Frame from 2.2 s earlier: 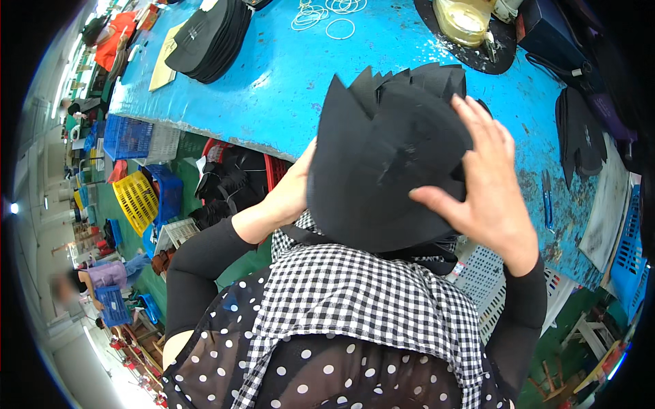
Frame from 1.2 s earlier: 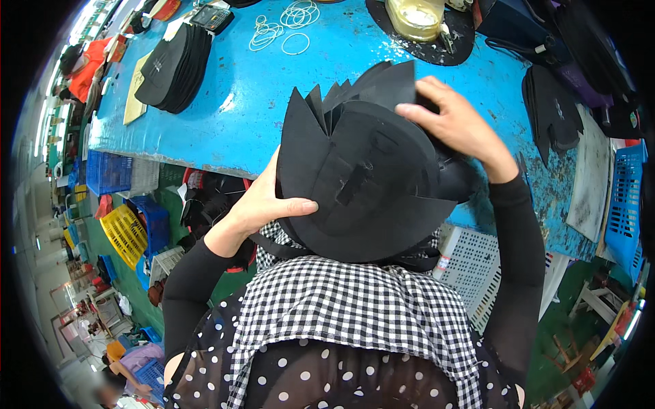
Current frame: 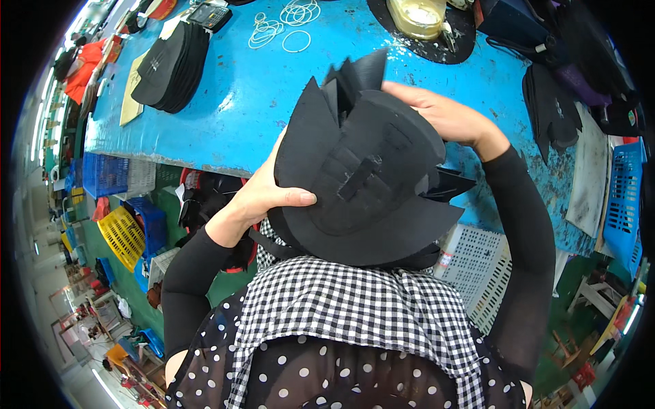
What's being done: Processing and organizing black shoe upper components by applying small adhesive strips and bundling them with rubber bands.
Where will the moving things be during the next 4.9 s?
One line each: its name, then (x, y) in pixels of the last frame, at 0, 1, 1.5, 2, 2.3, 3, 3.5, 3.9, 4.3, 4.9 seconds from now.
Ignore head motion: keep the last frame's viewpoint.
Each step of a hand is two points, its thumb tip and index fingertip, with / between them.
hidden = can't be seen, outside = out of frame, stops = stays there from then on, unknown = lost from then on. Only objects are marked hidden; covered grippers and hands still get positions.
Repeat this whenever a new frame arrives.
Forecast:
thick stack of black shoe uppers: (363, 172) (345, 176) (330, 187) (312, 200) (310, 197) (348, 162) (345, 143) (363, 158) (361, 130) (347, 95)
left hand: (316, 199)/(302, 127) (292, 204)/(300, 148) (286, 251)/(295, 205) (267, 243)/(281, 205) (274, 243)/(276, 194) (296, 183)/(313, 155) (229, 112)/(253, 103) (250, 75)/(308, 57) (216, 101)/(276, 81) (275, 71)/(263, 47)
right hand: (387, 112)/(370, 88) (389, 101)/(374, 108) (375, 151)/(349, 155) (390, 283)/(385, 205) (359, 265)/(360, 231) (437, 232)/(429, 132) (505, 134)/(455, 97) (489, 101)/(441, 72) (500, 121)/(456, 100) (454, 126)/(464, 124)

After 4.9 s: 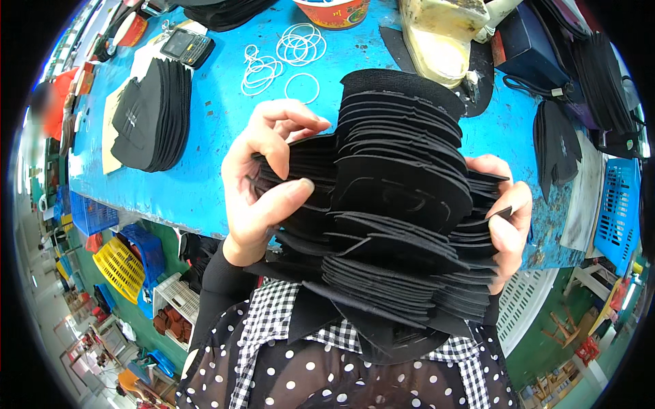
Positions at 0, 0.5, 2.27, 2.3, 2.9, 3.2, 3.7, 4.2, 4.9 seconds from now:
thick stack of black shoe uppers: (389, 210) (390, 209) (384, 214) (385, 210) (370, 209) (381, 224) (360, 235) (366, 193) (386, 192)
left hand: (303, 180)/(281, 140) (242, 183)/(302, 179) (220, 174)/(306, 128) (215, 181)/(298, 131) (286, 203)/(287, 124) (235, 226)/(293, 153) (267, 275)/(289, 251) (302, 245)/(310, 204) (313, 234)/(317, 185)
right hand: (482, 223)/(490, 220) (517, 215)/(489, 161) (511, 246)/(485, 196) (515, 251)/(492, 194) (489, 228)/(489, 229) (498, 282)/(492, 229) (460, 293)/(440, 244) (441, 282)/(423, 219) (413, 265)/(418, 213)

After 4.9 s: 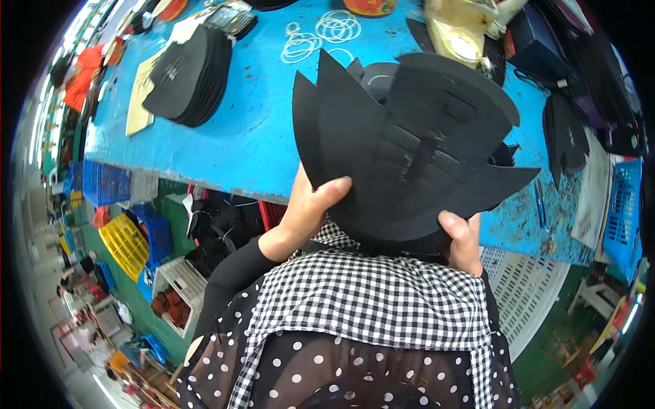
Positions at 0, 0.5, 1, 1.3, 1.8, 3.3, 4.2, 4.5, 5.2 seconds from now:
thick stack of black shoe uppers: (409, 148) (400, 138) (373, 148) (369, 153) (347, 163) (354, 159) (391, 145) (388, 143) (394, 143)
left hand: (339, 177)/(344, 142) (340, 207)/(348, 151) (322, 178)/(332, 151) (302, 188)/(326, 162) (297, 189)/(315, 175) (298, 149)/(318, 147) (319, 209)/(318, 144) (307, 201)/(255, 103) (342, 240)/(280, 121)
right hand: (433, 222)/(438, 179) (438, 209)/(452, 171) (413, 225)/(446, 149) (407, 231)/(435, 164) (428, 226)/(431, 232) (409, 172)/(396, 167) (447, 208)/(457, 161) (445, 202)/(451, 164) (450, 197)/(449, 165)

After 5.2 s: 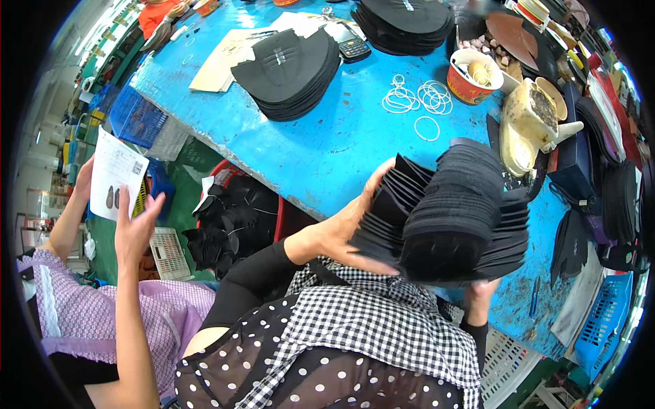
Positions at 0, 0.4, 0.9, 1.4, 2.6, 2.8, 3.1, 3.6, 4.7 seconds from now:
thick stack of black shoe uppers: (448, 215) (441, 208) (440, 211) (434, 214) (432, 207) (432, 207) (432, 207) (432, 207) (406, 204)
white rubber band: (427, 128) (427, 128) (427, 128) (427, 128) (397, 112) (394, 111) (411, 81) (494, 240) (446, 186)
left hand: (383, 280)/(385, 161) (401, 169)/(386, 130) (369, 65)/(353, 47) (420, 111)/(426, 102) (385, 111)/(378, 107) (384, 104)/(382, 103) (395, 66)/(396, 67) (464, 208)/(497, 230) (439, 178)/(431, 151)
right hand: (473, 271)/(475, 246) (478, 229)/(481, 207) (478, 233)/(467, 218) (473, 238)/(486, 211) (476, 250)/(483, 228) (477, 248)/(482, 229) (483, 247)/(486, 230) (477, 254)/(486, 248) (443, 227)/(439, 212)

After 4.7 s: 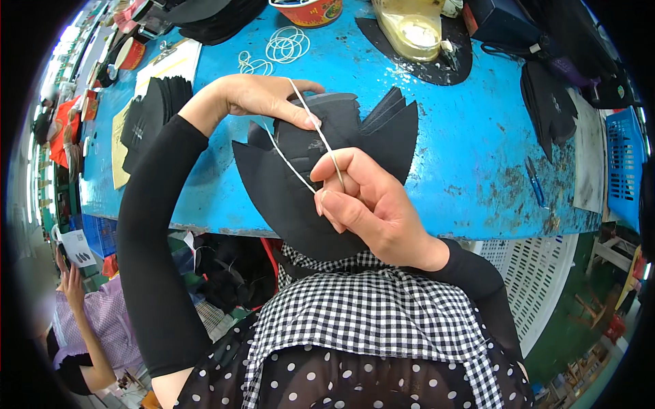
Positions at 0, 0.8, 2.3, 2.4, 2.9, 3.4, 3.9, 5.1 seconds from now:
thick stack of black shoe uppers: (317, 169) (326, 183) (347, 232) (332, 246) (281, 261) (213, 242) (217, 234) hidden
white rubber band: (317, 138) (314, 159) (346, 243) (331, 259) (274, 259) (202, 245) hidden hidden
left hand: (319, 129)/(318, 97) (300, 193)/(319, 126) (304, 277)/(327, 252) (306, 291)/(328, 257) (284, 303)/(292, 277) (216, 254)/(224, 244) (263, 218)/(271, 211) (256, 216)/(256, 218)
right hand: (322, 196)/(314, 178) (383, 193)/(340, 195) (390, 200)/(380, 149) (359, 220)/(348, 168) (233, 188)/(229, 178) (258, 176)/(240, 159) (258, 184)/(239, 167) (572, 157)/(568, 149)

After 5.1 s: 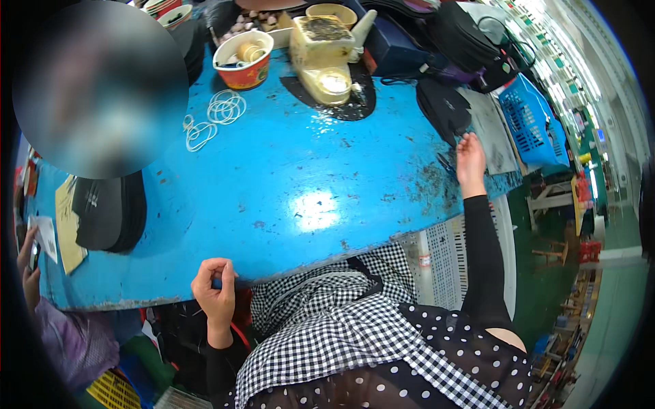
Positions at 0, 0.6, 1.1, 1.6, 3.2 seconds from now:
stack of black shoe uppers with adhesive strip: (461, 36) (461, 36) (458, 36) (459, 36) (337, 165)
left hand: (227, 264)/(227, 265) (225, 258)/(225, 260) (217, 261)/(218, 265) (214, 263)/(214, 267) (334, 223)/(303, 189)
right hand: (470, 134)/(466, 130) (500, 64)/(488, 78) (490, 39)/(477, 48) (487, 43)/(471, 49) (387, 216)/(366, 193)

